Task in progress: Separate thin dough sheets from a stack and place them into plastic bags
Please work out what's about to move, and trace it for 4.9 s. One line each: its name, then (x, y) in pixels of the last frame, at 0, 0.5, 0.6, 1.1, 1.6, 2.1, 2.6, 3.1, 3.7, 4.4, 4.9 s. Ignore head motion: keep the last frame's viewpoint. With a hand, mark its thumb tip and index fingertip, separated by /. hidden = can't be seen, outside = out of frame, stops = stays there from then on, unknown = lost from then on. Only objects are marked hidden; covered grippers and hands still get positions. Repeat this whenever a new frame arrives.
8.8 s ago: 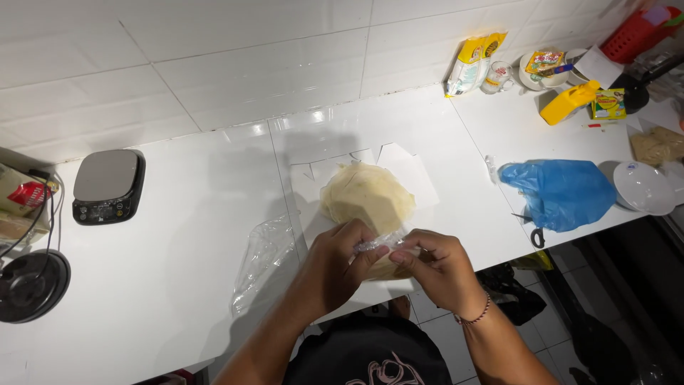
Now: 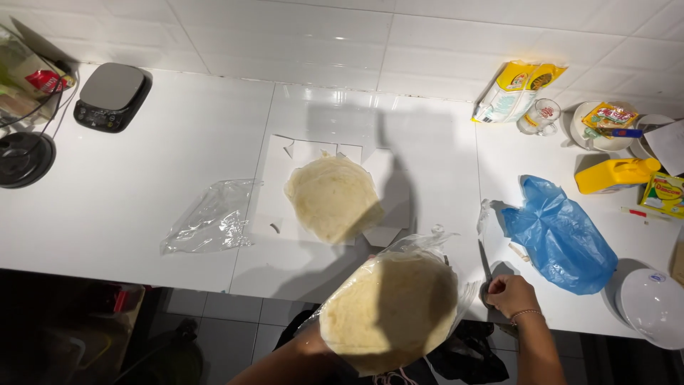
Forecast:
stack of thin round dough sheets: hidden outside outside outside outside (440, 329) (527, 292) (579, 280) outside (611, 270) (388, 276)
clear plastic dough bag: hidden (299, 364) (287, 375) outside outside (433, 315) (508, 286) (556, 278) (584, 218) (527, 207) (527, 207)
right hand: (482, 298)/(493, 295) (334, 361)/(339, 335) (316, 381)/(315, 359) outside outside (530, 334)/(505, 328) (578, 285)/(558, 265) (605, 298)/(612, 285) outside (658, 333)/(657, 314) (463, 340)/(474, 295)

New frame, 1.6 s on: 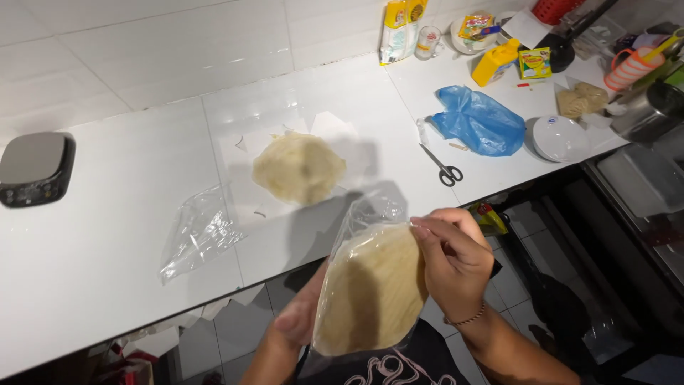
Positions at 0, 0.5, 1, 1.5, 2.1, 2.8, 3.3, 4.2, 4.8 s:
stack of thin round dough sheets: (371, 290) (424, 199) (470, 146) (499, 122) (578, 96) (512, 100) (368, 155) (208, 243) (106, 174)
clear plastic dough bag: (369, 273) (417, 201) (459, 155) (487, 134) (486, 85) (449, 113) stops
left hand: (316, 298)/(349, 267) (397, 220)/(404, 214) (432, 134)/(432, 138) (455, 97)/(445, 120) (436, 51)/(439, 75) (459, 64)/(451, 73) (339, 140)/(339, 104) (155, 259)/(165, 240) (109, 208)/(106, 186)
right hand: (418, 226)/(415, 224) (481, 159)/(465, 167) (499, 125)/(482, 121) (520, 128)/(520, 117) (613, 106)/(615, 97) (551, 116)/(545, 105) (437, 163)/(430, 133) (241, 212)/(236, 207) (156, 182)/(151, 187)

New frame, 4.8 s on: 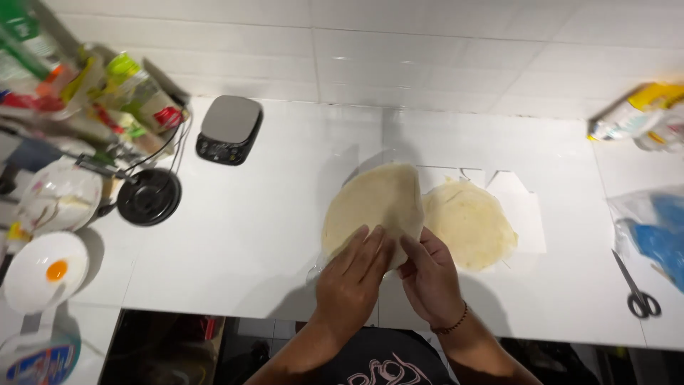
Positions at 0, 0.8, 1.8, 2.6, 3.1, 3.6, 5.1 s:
stack of thin round dough sheets: (373, 216) (327, 287) (333, 256) (346, 242) (322, 250) (331, 246) (332, 254)
left hand: (378, 260)/(389, 241) (314, 243)/(319, 215) (324, 230)/(323, 229) (335, 216)/(340, 233) (328, 237)/(329, 252) (331, 251)/(330, 259) (322, 251)/(307, 266)
right hand: (409, 237)/(398, 237) (382, 284)/(381, 255) (385, 258)/(384, 233) (358, 220)/(376, 210) (332, 255)/(332, 240) (343, 251)/(340, 258) (339, 256)/(348, 251)

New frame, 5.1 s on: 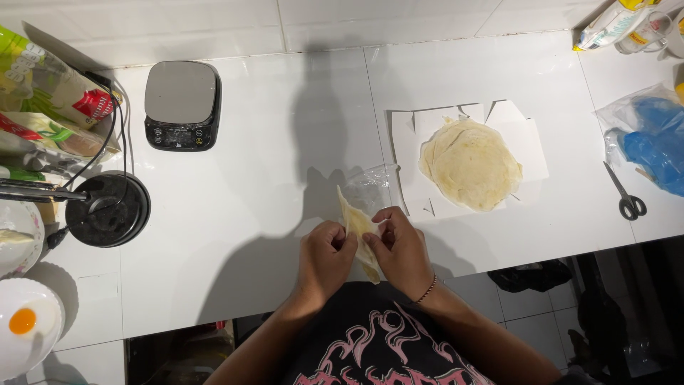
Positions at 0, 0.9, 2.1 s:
stack of thin round dough sheets: (360, 233) (361, 229) (384, 207)
thin round dough sheet: hidden (398, 227) (562, 280)
left hand: (349, 233)/(338, 252) (339, 236)/(329, 256) (341, 199)/(326, 211)
right hand: (368, 234)/(376, 225) (412, 216)/(417, 217) (603, 267)/(605, 265)

